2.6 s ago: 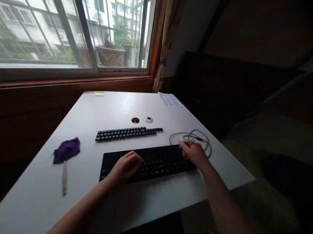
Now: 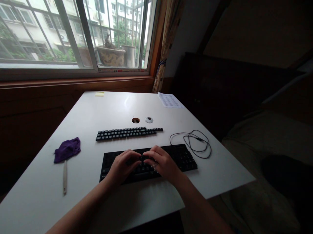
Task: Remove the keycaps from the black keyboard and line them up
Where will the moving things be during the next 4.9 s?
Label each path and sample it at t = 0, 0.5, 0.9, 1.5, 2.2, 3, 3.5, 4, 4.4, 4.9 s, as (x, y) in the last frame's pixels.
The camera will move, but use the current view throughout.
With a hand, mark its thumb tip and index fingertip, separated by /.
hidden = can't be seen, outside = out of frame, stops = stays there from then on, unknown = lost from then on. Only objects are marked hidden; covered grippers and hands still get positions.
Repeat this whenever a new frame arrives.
wire keycap puller: (154, 166) (163, 145) (167, 137) (166, 138) (164, 138) (163, 138) (162, 138) (174, 136) (193, 143) (194, 146)
small black keycap: (142, 158) (154, 142) (160, 137) (160, 136) (158, 133) stops
right hand: (147, 161)/(143, 156) (158, 146)/(155, 142) (163, 138)/(161, 137) (165, 138)/(161, 136) (164, 138)/(159, 133) (163, 137)/(158, 132) (162, 137)/(158, 132) (172, 133)/(169, 134) (192, 140)/(190, 147) (189, 143)/(191, 150)

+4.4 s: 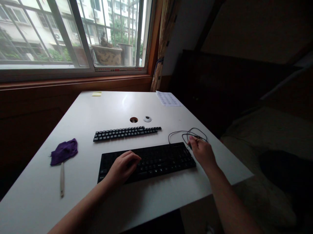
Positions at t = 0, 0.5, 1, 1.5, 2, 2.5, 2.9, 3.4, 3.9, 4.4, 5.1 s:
wire keycap puller: (192, 141) (192, 144) (193, 144) (191, 145) (192, 145) (192, 144) (192, 143) (157, 152) (153, 156) (152, 158) (156, 157)
small black keycap: hidden hidden hidden hidden hidden hidden (182, 150) (141, 158) (137, 159) (135, 156) (134, 152)
left hand: (137, 162)/(140, 162) (138, 162)/(141, 162) (138, 162)/(141, 162) (138, 163)/(141, 163) (138, 163)/(141, 163) (139, 163)/(142, 163) (139, 163)/(142, 163) (138, 163)/(140, 155) (137, 162)/(139, 155) (135, 158)/(135, 154) (133, 154)/(131, 146)
right hand: (190, 138)/(188, 145) (187, 142)/(189, 148) (189, 140)/(192, 152) (191, 138)/(194, 151) (187, 143)/(190, 151) (188, 142)/(191, 149) (186, 140)/(190, 151) (152, 149)/(160, 161) (146, 155)/(155, 164) (146, 157)/(152, 166) (155, 152)/(155, 160)

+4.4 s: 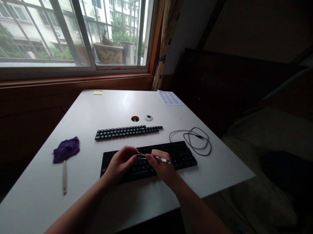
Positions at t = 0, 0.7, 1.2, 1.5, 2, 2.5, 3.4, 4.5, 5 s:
wire keycap puller: (154, 157) (158, 156) (155, 165) (153, 166) (167, 136) (168, 135) (168, 137) (167, 134) (166, 134)
small black keycap: (137, 155) (136, 151) (139, 153) (141, 156) (161, 134) (162, 134) (161, 132) stops
left hand: (137, 157)/(137, 153) (135, 152)/(133, 145) (137, 157)/(137, 146) (138, 159)/(138, 146) (137, 156)/(139, 151) (138, 157)/(140, 155) (139, 158)/(141, 158) stops
right hand: (148, 155)/(154, 165) (157, 151)/(157, 159) (146, 159)/(141, 151) (144, 160)/(141, 154) (163, 136)/(162, 135) (165, 135)/(163, 132) (166, 136)/(162, 132) (164, 133)/(161, 130) (164, 133)/(160, 130)

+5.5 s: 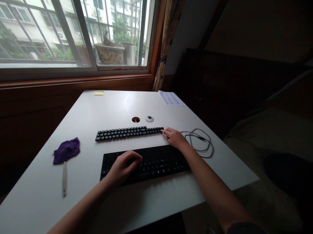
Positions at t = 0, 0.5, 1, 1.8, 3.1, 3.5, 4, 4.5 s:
wire keycap puller: (167, 136) (184, 134) (205, 147) (206, 155) (197, 148) (194, 145) (192, 140) (191, 141)
left hand: (139, 161)/(142, 161) (138, 161)/(141, 161) (139, 161)/(141, 161) (140, 161)/(141, 162) (142, 163)/(143, 165) (141, 164)/(145, 164) stops
right hand: (165, 135)/(161, 131) (180, 131)/(176, 132) (202, 143)/(200, 148) (204, 149)/(200, 154) (188, 144)/(192, 151) (188, 142)/(191, 149) (187, 140)/(190, 145) (186, 140)/(190, 144)

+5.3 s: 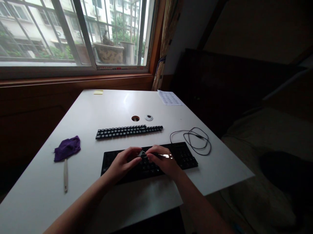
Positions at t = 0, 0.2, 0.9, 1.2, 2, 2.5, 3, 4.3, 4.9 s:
wire keycap puller: (157, 155) (158, 156) (155, 158) (154, 161) (159, 157) (159, 161) (154, 170) (171, 133) (173, 137)
long black keycap: (142, 154) (140, 155) (140, 155) (139, 153) (139, 155) (140, 155) (141, 158) (166, 132) (165, 133)
left hand: (141, 159)/(142, 151) (141, 161)/(142, 151) (141, 160)/(140, 151) (139, 160)/(139, 146) (140, 159)/(138, 154) (138, 155)/(138, 145) (138, 156)/(136, 155) (139, 157)/(141, 158) (140, 157)/(141, 158)
right hand: (149, 156)/(147, 156) (148, 158)/(146, 155) (146, 158)/(144, 154) (147, 161)/(144, 155) (152, 153)/(150, 150) (154, 155)/(149, 154) (145, 165)/(143, 156) (167, 136)/(165, 132) (170, 136)/(167, 134)

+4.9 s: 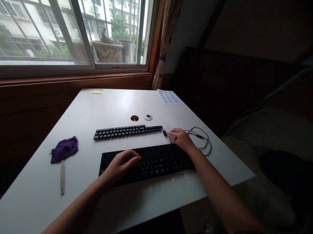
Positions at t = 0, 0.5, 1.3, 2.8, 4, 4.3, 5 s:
wire keycap puller: (173, 137) (171, 135) (170, 134) (170, 134) (215, 155) (215, 158) (218, 155)
left hand: (139, 158)/(140, 160) (138, 158)/(140, 160) (139, 159)/(140, 160) (139, 159)/(140, 160) (137, 165)/(141, 163) (116, 162)/(118, 158) (101, 176)/(104, 172)
right hand: (170, 136)/(166, 134) (166, 134)/(164, 132) (166, 133)/(163, 130) (166, 133)/(163, 130) (219, 149)/(205, 147) (218, 151)/(207, 152) (220, 151)/(209, 155)

